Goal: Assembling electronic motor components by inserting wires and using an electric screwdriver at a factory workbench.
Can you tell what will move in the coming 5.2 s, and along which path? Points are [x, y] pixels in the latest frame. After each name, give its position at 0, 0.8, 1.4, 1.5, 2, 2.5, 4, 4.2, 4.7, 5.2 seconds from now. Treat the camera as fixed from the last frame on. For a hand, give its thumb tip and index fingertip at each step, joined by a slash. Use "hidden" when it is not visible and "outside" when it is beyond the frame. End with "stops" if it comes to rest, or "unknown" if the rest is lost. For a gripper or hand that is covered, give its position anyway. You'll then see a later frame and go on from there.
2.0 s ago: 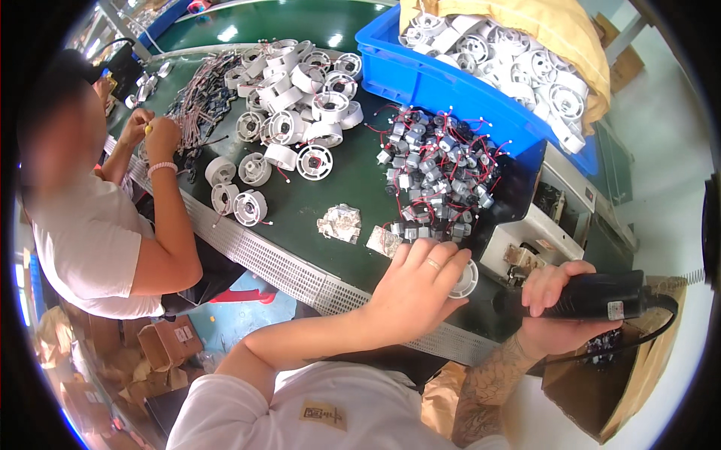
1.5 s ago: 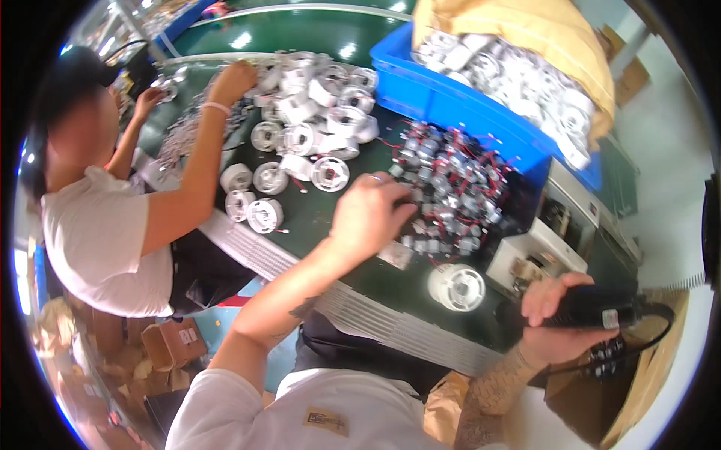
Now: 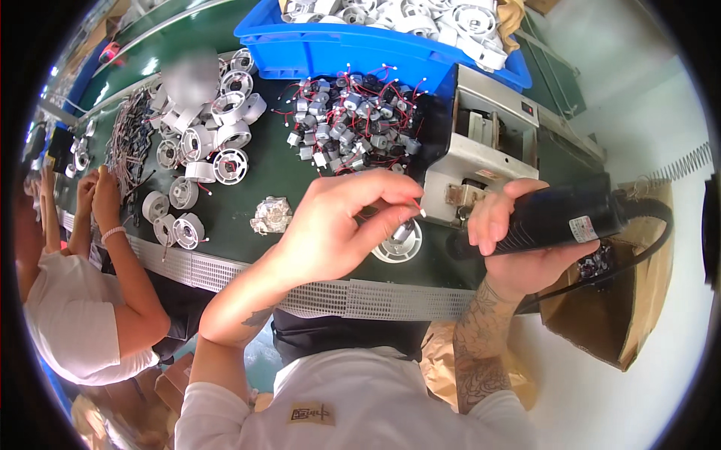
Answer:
black electric screwdriver: [543, 219] [590, 230] [578, 229] [582, 257] [545, 249] [506, 278] [540, 240] [548, 236] [536, 223] [539, 222]
white round plastic housing: [397, 238] [395, 237] [398, 236] [400, 236] [403, 236] [415, 238] hidden hidden hidden hidden
left hand: [402, 213]/[414, 192] [389, 225]/[410, 209] [398, 231]/[404, 211] [399, 232]/[405, 212] [402, 233]/[408, 212] [411, 235]/[415, 215] unknown
right hand: [606, 255]/[514, 183] [627, 301]/[574, 174] [644, 282]/[548, 176] [649, 304]/[564, 187] [627, 304]/[507, 187] [571, 332]/[482, 221] [603, 260]/[519, 213] [609, 260]/[524, 208] [593, 242]/[495, 200] [591, 243]/[495, 195]

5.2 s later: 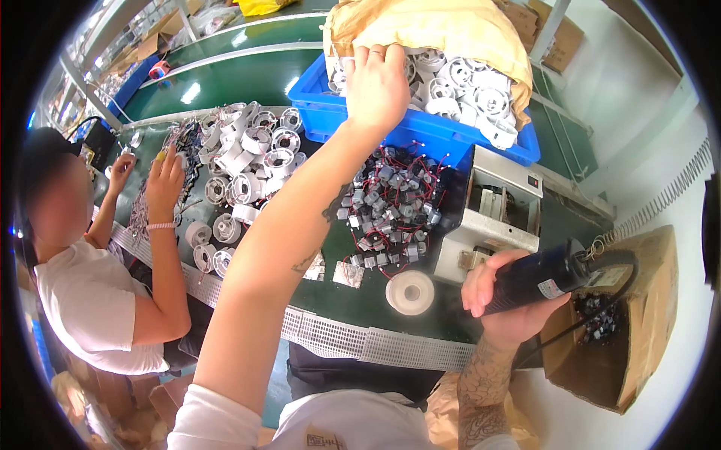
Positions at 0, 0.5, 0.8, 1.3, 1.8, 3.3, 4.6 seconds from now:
black electric screwdriver: [530, 281] [529, 278] [537, 285] [531, 282] [531, 279] [574, 285] [507, 317]
white round plastic housing: hidden hidden [412, 186] [417, 297] [412, 292] [411, 294] [417, 294]
small motor with red wires: hidden hidden hidden hidden [379, 222] [413, 292] [415, 291]
left hand: [401, 73]/[392, 56] [410, 83]/[387, 53] [420, 207]/[413, 167] [406, 320]/[415, 296] [375, 222]/[375, 216] [416, 292]/[420, 276] [423, 292]/[425, 276]
right hand: [576, 295]/[494, 260] [574, 295]/[492, 258] [587, 304]/[502, 261] [589, 305]/[501, 259] [581, 298]/[498, 254] [611, 350]/[560, 242] [565, 367]/[463, 285]

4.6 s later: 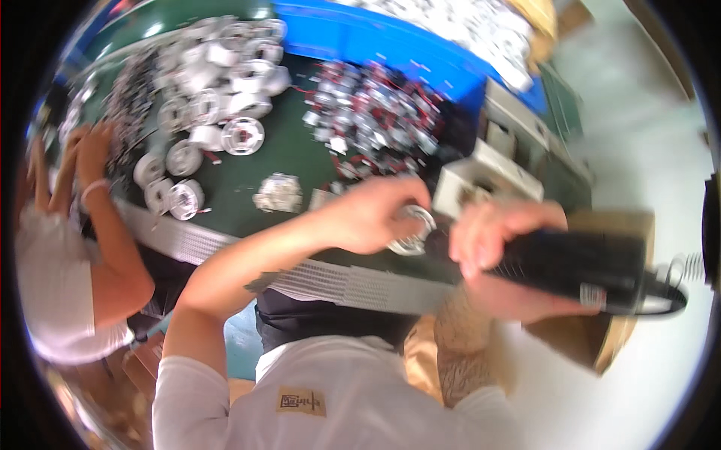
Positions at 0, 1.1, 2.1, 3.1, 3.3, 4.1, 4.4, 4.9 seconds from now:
black electric screwdriver: [552, 263] [564, 257] [545, 266] [535, 227] [547, 238] [518, 232] stops
left hand: [420, 228]/[422, 210] [424, 307]/[442, 283] [290, 52]/[286, 37] outside [490, 159]/[487, 156] [451, 232]/[453, 217] [450, 237]/[453, 214] [441, 265]/[437, 235]
right hand: [594, 322]/[515, 221] [602, 288]/[566, 218] [564, 269]/[523, 243] [588, 246]/[520, 217] [588, 249]/[521, 219] [570, 246]/[490, 213] [572, 243]/[489, 209] [548, 237]/[478, 234]

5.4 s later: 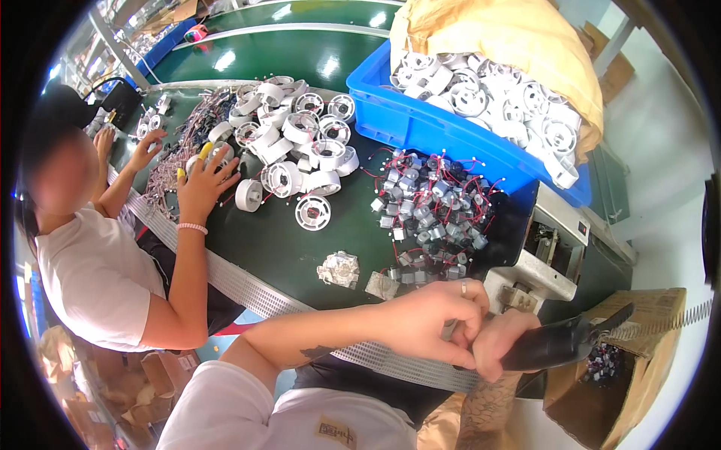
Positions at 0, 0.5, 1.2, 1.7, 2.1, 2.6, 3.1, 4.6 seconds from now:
black electric screwdriver: [541, 346] [554, 343] [549, 340] [548, 336] [542, 323] [548, 325] [558, 337] [571, 320]
white round plastic housing: [249, 195] [249, 195] [261, 223] [239, 199] stops
left hand: [467, 361]/[466, 337] [353, 286]/[354, 254] [277, 232]/[258, 206] [292, 208]/[282, 185] [394, 166]/[384, 152] [422, 159]/[409, 156] [465, 273]/[457, 268] [485, 125]/[466, 89]
right hand: [539, 352]/[499, 349] [550, 353]/[516, 353] [561, 338]/[523, 336] [589, 344]/[516, 333] [590, 333]/[519, 321] [589, 329]/[524, 317] [601, 352]/[528, 331] [611, 338]/[539, 304]

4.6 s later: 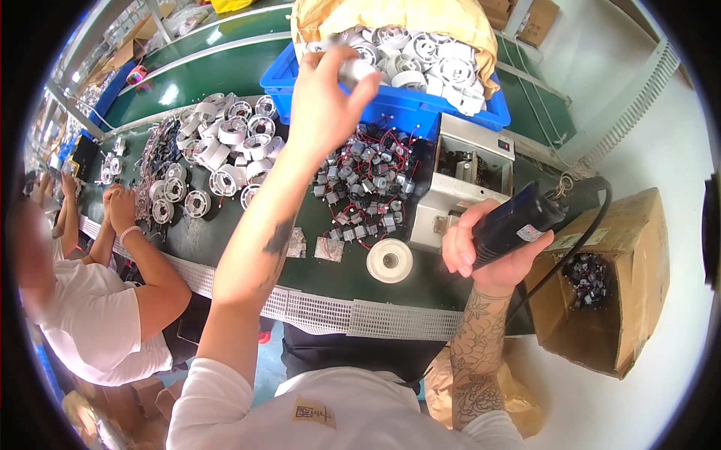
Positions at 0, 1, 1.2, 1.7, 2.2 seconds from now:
black electric screwdriver: [507, 228] [518, 235] [518, 238] [510, 234] [522, 234]
white round plastic housing: [357, 73] [385, 263] stops
left hand: [374, 80]/[351, 56] [446, 52]/[428, 30] [390, 144]/[385, 130] [369, 218]/[369, 197] [375, 191]/[380, 192]
right hand: [566, 239]/[465, 220] [575, 242]/[490, 220] [579, 248]/[487, 225] [574, 247]/[478, 223] [576, 249]/[494, 224]

